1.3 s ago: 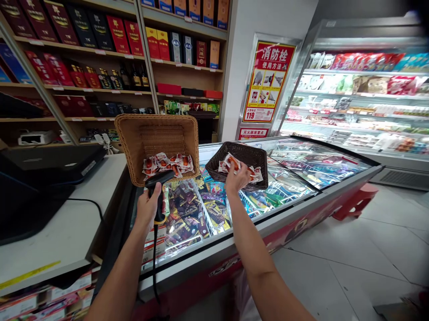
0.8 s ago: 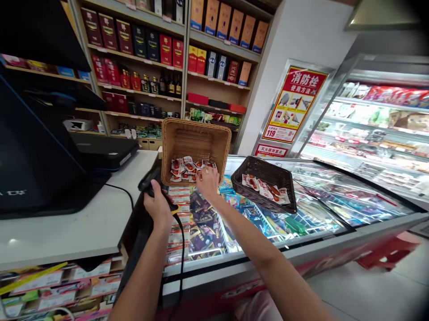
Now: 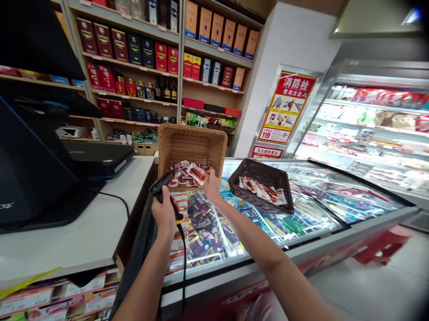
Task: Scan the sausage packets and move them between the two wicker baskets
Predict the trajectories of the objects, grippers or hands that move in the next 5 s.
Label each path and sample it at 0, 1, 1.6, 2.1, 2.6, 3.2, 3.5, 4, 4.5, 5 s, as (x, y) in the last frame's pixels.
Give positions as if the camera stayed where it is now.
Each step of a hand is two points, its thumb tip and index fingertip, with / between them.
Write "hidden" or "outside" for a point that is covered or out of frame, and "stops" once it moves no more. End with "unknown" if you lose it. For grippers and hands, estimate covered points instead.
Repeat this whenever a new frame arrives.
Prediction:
black handheld barcode scanner: (162, 190) (196, 192) (188, 189) (145, 191) (164, 191) (186, 191) (189, 190) (189, 189) (191, 186) (193, 186)
red and white sausage packet: (197, 174) (223, 184) (252, 176) hidden hidden hidden hidden hidden hidden hidden
red and white sausage packet: hidden hidden hidden hidden (177, 174) (217, 183) (222, 179) stops
left hand: (165, 186)/(170, 195) (204, 194)/(195, 205) (194, 188)/(187, 200) (144, 183)/(151, 194) unknown
right hand: (206, 174)/(203, 175) (233, 183)/(231, 185) (259, 180)/(257, 180) (220, 180)/(219, 177) (177, 178)/(176, 179) (223, 184)/(225, 192) (228, 181)/(228, 188) (226, 181)/(225, 186) stops

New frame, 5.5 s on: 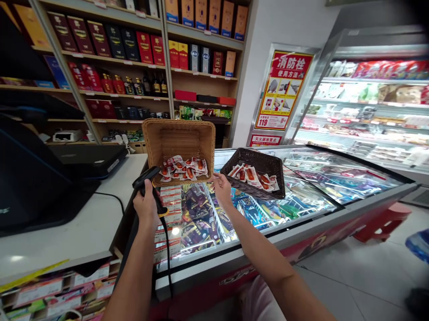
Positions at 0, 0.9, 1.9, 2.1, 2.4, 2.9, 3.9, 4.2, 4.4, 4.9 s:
black handheld barcode scanner: (146, 185) (144, 185) (184, 186) (183, 187) (184, 186) (158, 183) (163, 185) (182, 186) stops
red and white sausage packet: hidden (185, 173) (211, 178) (211, 178) (213, 176) (250, 173) hidden hidden hidden hidden
red and white sausage packet: hidden hidden hidden hidden hidden hidden (199, 177) (210, 182) (211, 183) (213, 180)
left hand: (150, 177)/(154, 189) (145, 180)/(153, 192) (190, 187)/(183, 197) (190, 188)/(184, 199) (191, 187)/(184, 199) (162, 178)/(161, 191) (169, 180)/(168, 193) (190, 186)/(183, 196) stops
right hand: (212, 176)/(211, 175) (187, 179)/(181, 174) (216, 185)/(210, 184) (216, 185)/(210, 184) (220, 182)/(214, 180) (251, 176)/(250, 169) (205, 188)/(198, 186) (216, 191)/(209, 189) (216, 190)/(210, 188) (218, 189)/(212, 186)

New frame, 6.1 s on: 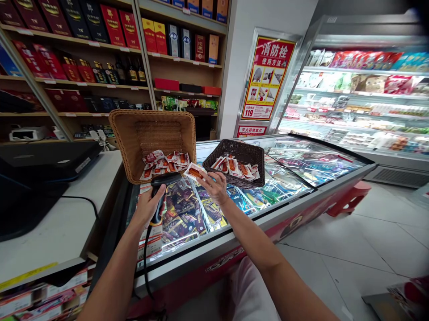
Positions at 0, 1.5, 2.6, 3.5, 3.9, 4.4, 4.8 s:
black handheld barcode scanner: (162, 185) (132, 183) (164, 185) (161, 183) (125, 183) (143, 184) (157, 184)
red and white sausage packet: hidden (176, 168) (197, 174) (225, 159) hidden hidden hidden
red and white sausage packet: hidden hidden hidden hidden hidden (183, 163) (197, 172)
left hand: (168, 184)/(163, 197) (135, 180)/(143, 191) (170, 186)/(165, 199) (168, 184)/(163, 196) (128, 178)/(135, 191) unknown
right hand: (201, 182)/(195, 179) (185, 180)/(175, 175) (203, 183)/(195, 178) (230, 170)/(226, 163) (195, 165)/(195, 164) (184, 166)/(182, 164) (204, 184)/(197, 180)

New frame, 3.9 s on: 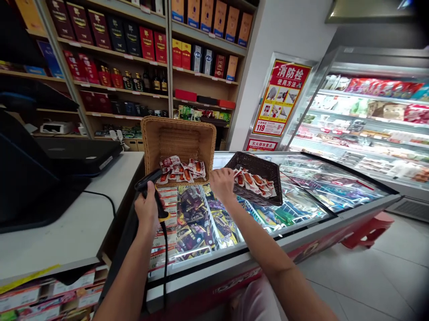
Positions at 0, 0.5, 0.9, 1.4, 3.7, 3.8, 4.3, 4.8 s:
black handheld barcode scanner: (149, 185) (166, 187) (180, 189) (185, 189) hidden (178, 187) (189, 189) (190, 190)
red and white sausage packet: hidden (200, 170) (215, 181) (216, 180) hidden hidden hidden hidden
red and white sausage packet: hidden hidden hidden hidden (211, 174) (218, 180) stops
right hand: (213, 174)/(212, 172) (201, 173)/(198, 171) (221, 194)/(214, 189) (221, 192)/(215, 186) (217, 175)/(214, 171) (227, 180)/(223, 178) stops

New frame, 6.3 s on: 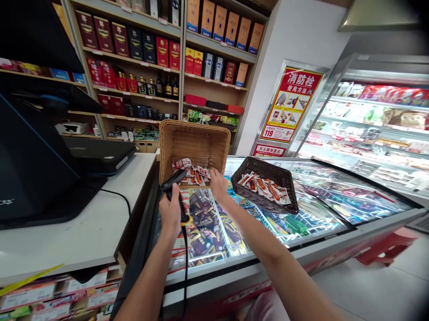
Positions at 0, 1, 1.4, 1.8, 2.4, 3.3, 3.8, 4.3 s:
black handheld barcode scanner: hidden (200, 190) (200, 190) (198, 190) (201, 190) (175, 183) (178, 185) (199, 189)
red and white sausage packet: (208, 175) (230, 185) (227, 186) (226, 188) (227, 189) (254, 177) hidden hidden
red and white sausage packet: hidden hidden hidden hidden hidden hidden (216, 177) (232, 182)
right hand: (213, 177)/(209, 174) (236, 198)/(230, 197) (234, 199)/(226, 198) (231, 201)/(227, 204) (234, 201)/(229, 205) (248, 183)/(244, 175) (219, 182)/(216, 178) (245, 180)/(236, 184)

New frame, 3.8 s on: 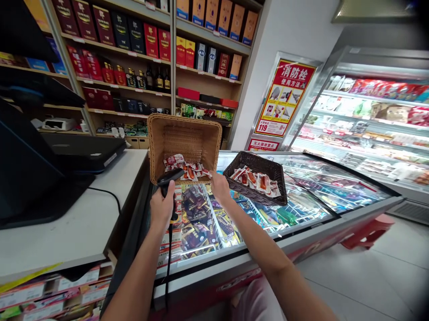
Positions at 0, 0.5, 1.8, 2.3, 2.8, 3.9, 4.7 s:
black handheld barcode scanner: (168, 182) (190, 185) hidden (162, 181) hidden (190, 185) (184, 183)
red and white sausage packet: (208, 173) (223, 177) (263, 171) hidden hidden hidden hidden
red and white sausage packet: hidden hidden hidden hidden (192, 167) (219, 177) (253, 169)
left hand: (174, 183)/(172, 193) (196, 190)/(189, 201) unknown
right hand: (211, 177)/(208, 173) (236, 175)/(227, 179) (269, 174)/(266, 172) (228, 168)/(225, 169) (198, 163)/(195, 163) (230, 179)/(221, 180) (261, 177)/(254, 174)

